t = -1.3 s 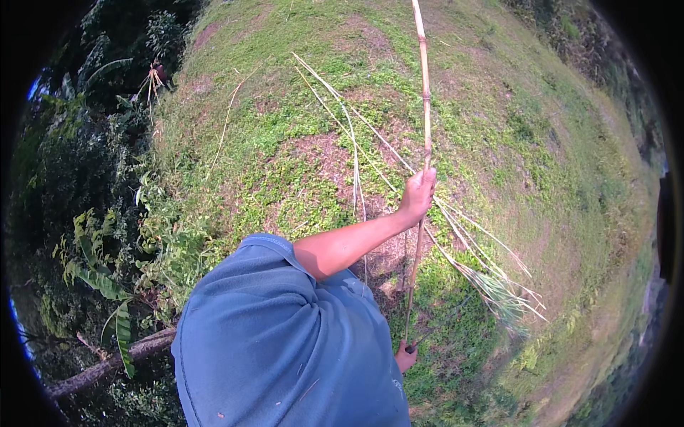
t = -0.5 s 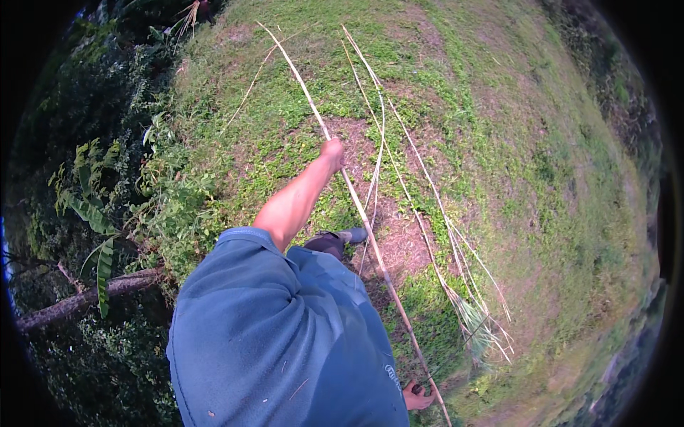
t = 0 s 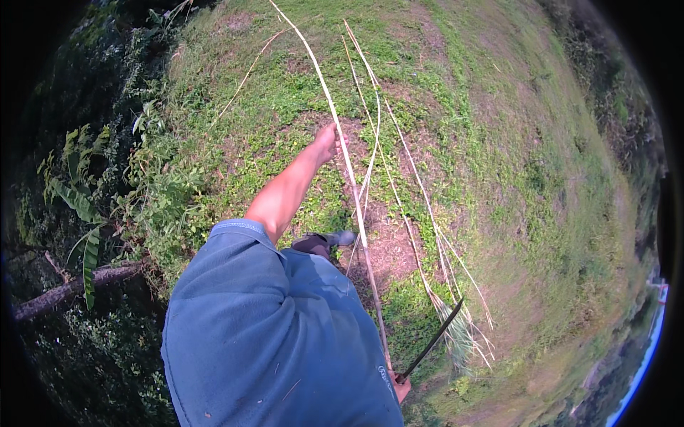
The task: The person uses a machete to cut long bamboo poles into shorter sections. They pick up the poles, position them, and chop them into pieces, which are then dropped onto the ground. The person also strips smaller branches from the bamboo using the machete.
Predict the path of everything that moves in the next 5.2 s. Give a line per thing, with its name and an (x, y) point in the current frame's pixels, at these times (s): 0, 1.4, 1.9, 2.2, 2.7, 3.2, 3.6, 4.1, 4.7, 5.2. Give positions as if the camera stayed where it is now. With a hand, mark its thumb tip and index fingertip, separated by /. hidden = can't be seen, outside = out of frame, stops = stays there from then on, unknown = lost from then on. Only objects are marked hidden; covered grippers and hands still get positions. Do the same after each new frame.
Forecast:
machete with wooden handle: (430, 344) (391, 332) (377, 348) (374, 251) (375, 236) (454, 357) outside outside outside outside
long bare bamboo pole: (344, 149) (268, 177) (296, 127) (296, 127) (296, 127) (296, 127) (296, 127) (296, 127) (296, 127) hidden
long bamboo pole with dry sheaths: (373, 158) (373, 158) (373, 158) (373, 158) (386, 164) (470, 223) (501, 305) (456, 306) (441, 374) (415, 424)
left hand: (335, 129)/(341, 131) (257, 241)/(251, 242) (288, 247)/(287, 247) (261, 233)/(256, 233) (276, 234)/(271, 232) (360, 237)/(360, 239) (430, 215)/(440, 230) (470, 253)/(467, 263) (450, 316)/(446, 328) (410, 396)/(414, 389)
right hand: (390, 372)/(394, 379) (370, 349)/(372, 351) (348, 359)/(350, 360) (353, 270)/(357, 270) (356, 245)/(357, 249) (413, 375)/(415, 381) outside outside outside outside

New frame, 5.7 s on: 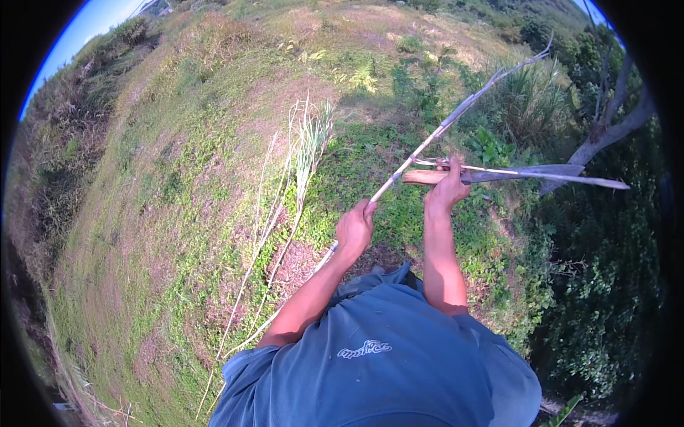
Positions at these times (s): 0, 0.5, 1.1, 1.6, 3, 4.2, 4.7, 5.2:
machete with wooden handle: (500, 175) (495, 165) (498, 152) (447, 198) (421, 175) (532, 182) (499, 123) (452, 95)
long bamboo pole with dry sheaths: (393, 178) (382, 182) (391, 210) (389, 200) (401, 207) (401, 197) (387, 195) (387, 193)
left hand: (372, 204)/(368, 205) (356, 227)/(352, 231) (352, 251)/(349, 249) (357, 238)/(355, 237) (360, 228)/(358, 241) (349, 257)/(341, 267) (347, 269)/(340, 276) (348, 271)/(338, 278)
right hand: (453, 158)/(457, 165) (467, 186)/(476, 200) (457, 149)/(454, 155) (425, 189)/(423, 194) (457, 212)/(461, 213) (521, 209)/(524, 212) (508, 170)/(510, 174) (483, 122)/(488, 132)

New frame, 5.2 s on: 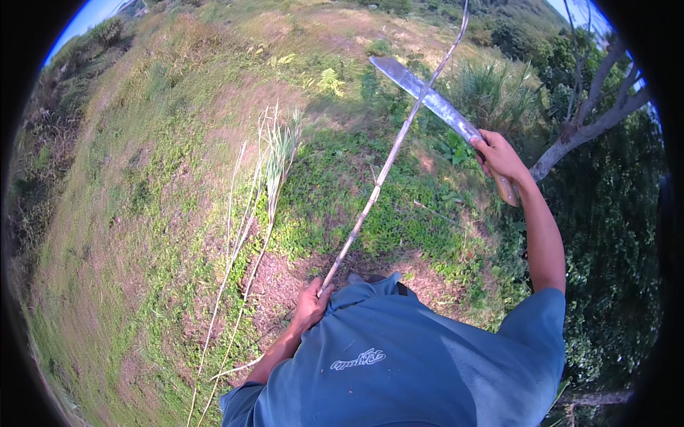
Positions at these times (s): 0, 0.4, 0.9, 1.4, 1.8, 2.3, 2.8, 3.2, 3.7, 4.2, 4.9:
machete with wooden handle: (444, 110) (434, 130) (415, 174) (420, 164) (420, 178) (468, 168) (472, 170) (455, 171) (478, 154) (509, 162) (414, 196)
long bamboo pole with dry sheaths: (369, 205) (366, 224) (369, 238) (366, 247) (366, 245) (370, 235) (367, 229) (369, 238) (371, 228) (384, 230) (396, 232)
left hand: (334, 287)/(324, 294) (330, 294)/(322, 298) (326, 299)/(321, 290) (333, 297)/(329, 291) (321, 285)/(318, 284) (308, 274)/(304, 280) (312, 275)/(307, 279) (315, 280)/(309, 287) (307, 259)/(297, 281) (319, 257)/(307, 275) (338, 254)/(327, 273)
right hand: (472, 139)/(476, 149) (461, 156)/(463, 166) (441, 190)/(443, 199) (436, 186)/(437, 198) (438, 200)/(436, 212) (474, 201)/(469, 210) (475, 202)/(469, 211) (463, 201)/(458, 211) (478, 193)/(472, 205) (503, 200)/(496, 207) (444, 237)/(444, 246)

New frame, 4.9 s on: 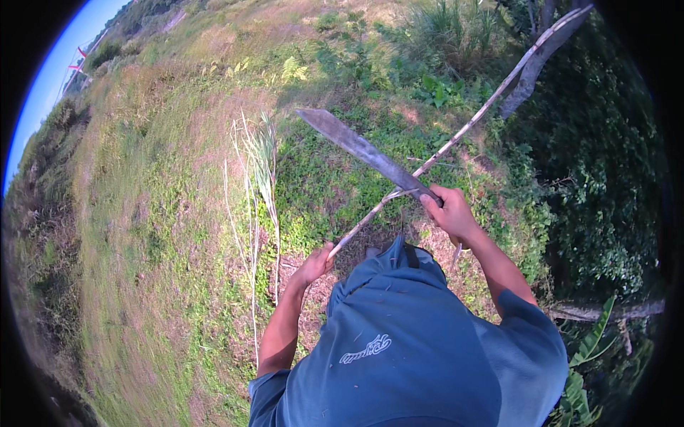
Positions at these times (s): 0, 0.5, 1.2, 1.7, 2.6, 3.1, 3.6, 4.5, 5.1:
machete with wooden handle: (379, 162) (428, 126) (382, 167) (488, 142) (523, 219) (349, 152) (396, 137) (386, 135) (395, 102)
long bamboo pole with dry sheaths: (383, 202) (372, 194) (379, 200) (341, 183) (291, 228) (327, 239) (343, 244) (354, 222) (348, 230)
left hand: (332, 243)/(327, 265) (337, 246)/(332, 250) (338, 257)/(330, 266) (329, 250)/(328, 255) (292, 248)/(291, 255) (325, 260)/(329, 266) (343, 264)/(343, 268) (357, 233)/(352, 240) (352, 239)/(347, 247)
right hand: (425, 195)/(431, 203) (441, 168)/(440, 179) (420, 193)/(423, 202) (487, 160)/(500, 133) (517, 232)/(523, 239) (404, 178)/(413, 177) (442, 126)/(445, 125) (447, 129)/(449, 128) (453, 116)/(455, 114)

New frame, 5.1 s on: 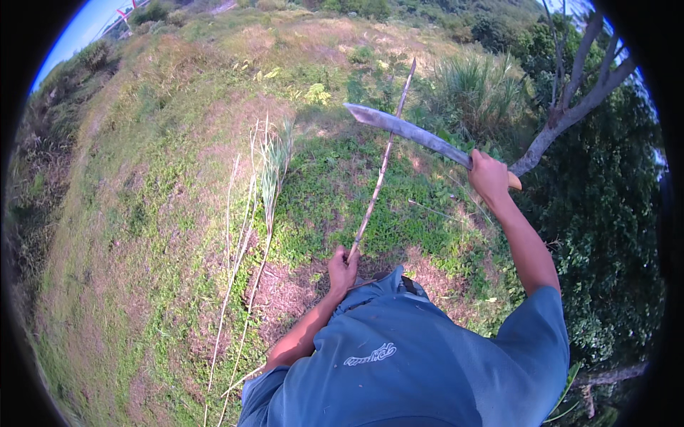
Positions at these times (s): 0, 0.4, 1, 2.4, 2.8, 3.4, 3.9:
machete with wooden handle: (430, 140) (474, 107) (486, 75) (458, 90) (440, 75) (382, 75) (394, 115)
long bamboo pole with dry sheaths: (356, 243) (368, 258) (385, 235) (382, 228) (384, 199) (283, 356) (286, 305)
left hand: (357, 253)/(351, 259) (364, 272)/(356, 276) (368, 247)/(362, 243) (384, 156)/(394, 166) (388, 153)/(400, 166) (362, 157)/(365, 164) (349, 182)/(350, 189)
right hand: (474, 162)/(476, 161) (455, 122)/(438, 126) (455, 90)/(449, 94) (426, 121)/(425, 128) (411, 130)/(410, 137) (371, 125)/(372, 125) (387, 116)/(385, 131)

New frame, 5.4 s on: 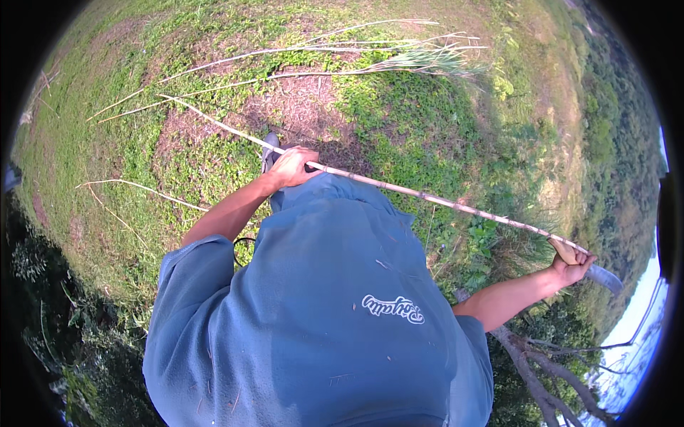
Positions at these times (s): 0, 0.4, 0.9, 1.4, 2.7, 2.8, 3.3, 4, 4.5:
machete with wooden handle: (593, 273) (571, 245) (526, 193) (540, 228) (574, 186) (595, 198) (534, 101) (414, 12) outside
long bamboo pole with dry sheaths: (358, 177) (404, 184) (394, 169) (416, 193) (376, 121) (348, 117) (266, 169) (237, 251) (216, 251)
left hand: (319, 173)/(307, 166) (300, 164)/(280, 162) (364, 174)/(344, 170) (372, 186)/(339, 181) (390, 131)/(380, 129) (356, 122)/(346, 122) (251, 171)/(243, 180) (254, 272)/(262, 275) (241, 254)/(250, 254)
right hand: (594, 253)/(585, 254) (569, 234)/(564, 234) (491, 195)/(486, 194) (512, 230)/(505, 218) (568, 179)/(561, 165) (593, 191)/(588, 181) (643, 183)/(637, 167) (397, 18)/(395, 23) (231, 10)/(232, 13)

